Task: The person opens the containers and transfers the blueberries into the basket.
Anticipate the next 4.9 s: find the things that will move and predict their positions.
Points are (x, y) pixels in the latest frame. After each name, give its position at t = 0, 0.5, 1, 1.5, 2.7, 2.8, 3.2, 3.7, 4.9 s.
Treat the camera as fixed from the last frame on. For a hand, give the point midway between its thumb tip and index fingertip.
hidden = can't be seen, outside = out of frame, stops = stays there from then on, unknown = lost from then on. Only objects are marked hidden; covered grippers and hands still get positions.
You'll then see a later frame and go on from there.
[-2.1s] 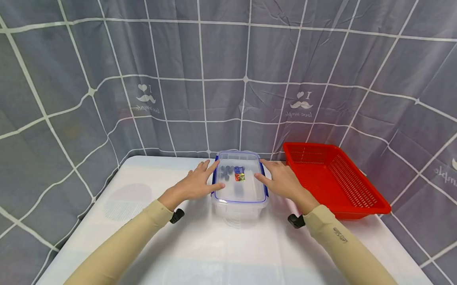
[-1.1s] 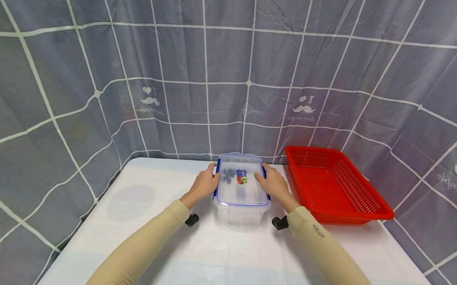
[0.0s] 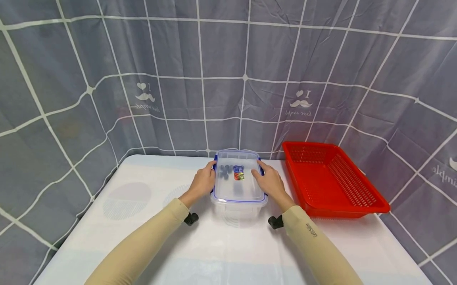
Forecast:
right hand: (253, 164) (254, 164) (254, 164) (253, 165) (259, 164) (259, 164) (264, 167) (260, 167) (256, 169)

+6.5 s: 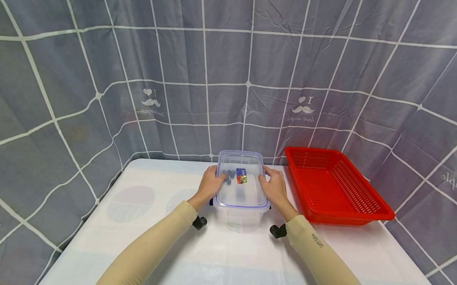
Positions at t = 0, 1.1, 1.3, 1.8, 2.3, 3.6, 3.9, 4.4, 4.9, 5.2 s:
clear plastic lid with blue seal and label: (241, 178) (235, 171) (227, 169) (207, 164) (189, 165) (174, 180) (174, 184) stops
left hand: (221, 170) (212, 160) (205, 158) (184, 157) (165, 160) (153, 177) (152, 180) (150, 181) (150, 179) (153, 177)
right hand: (260, 170) (254, 161) (246, 159) (227, 154) (209, 155) (193, 177) (191, 181) (187, 183) (191, 178) (197, 170)

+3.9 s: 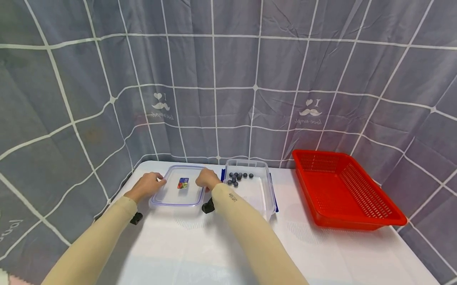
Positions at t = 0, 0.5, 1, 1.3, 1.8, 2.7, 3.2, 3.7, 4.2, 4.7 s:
left hand: (161, 181) (159, 182) (160, 180) (162, 178) (181, 174) (210, 174) (225, 169) (226, 173) stops
right hand: (199, 183) (195, 185) (199, 179) (205, 172) (215, 160) (235, 154) (251, 153) (255, 156) (252, 158) (249, 161)

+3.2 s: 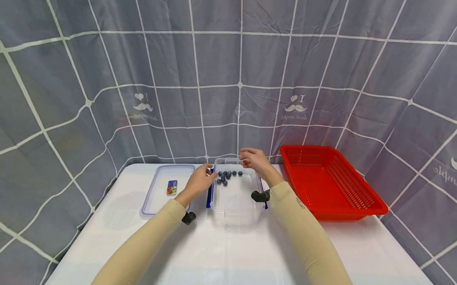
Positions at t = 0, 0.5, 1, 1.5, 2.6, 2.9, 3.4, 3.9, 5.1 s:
left hand: (213, 169) (214, 173) (213, 175) (214, 175) (214, 184) (214, 191) stops
right hand: (238, 152) (242, 154) (240, 156) (237, 160) (233, 175) (234, 176) (240, 176) stops

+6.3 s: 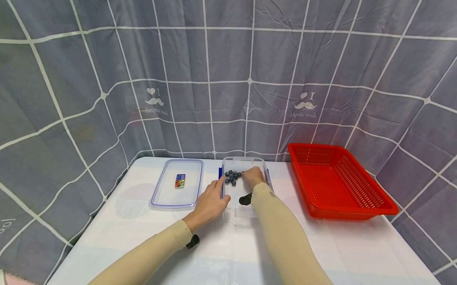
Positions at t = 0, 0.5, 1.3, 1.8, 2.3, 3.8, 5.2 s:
blueberry: hidden (242, 174) (240, 165) (241, 157) (251, 151) (303, 160) (315, 191)
right hand: (245, 174) (244, 174) (240, 166) (239, 158) (250, 151) (304, 160) (311, 167)

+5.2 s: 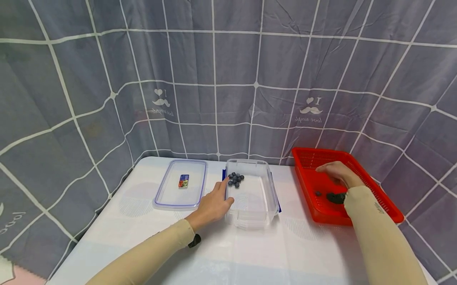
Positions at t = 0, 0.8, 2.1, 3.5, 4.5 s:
right hand: (315, 171) (288, 158) (243, 161) (233, 179) (234, 184)

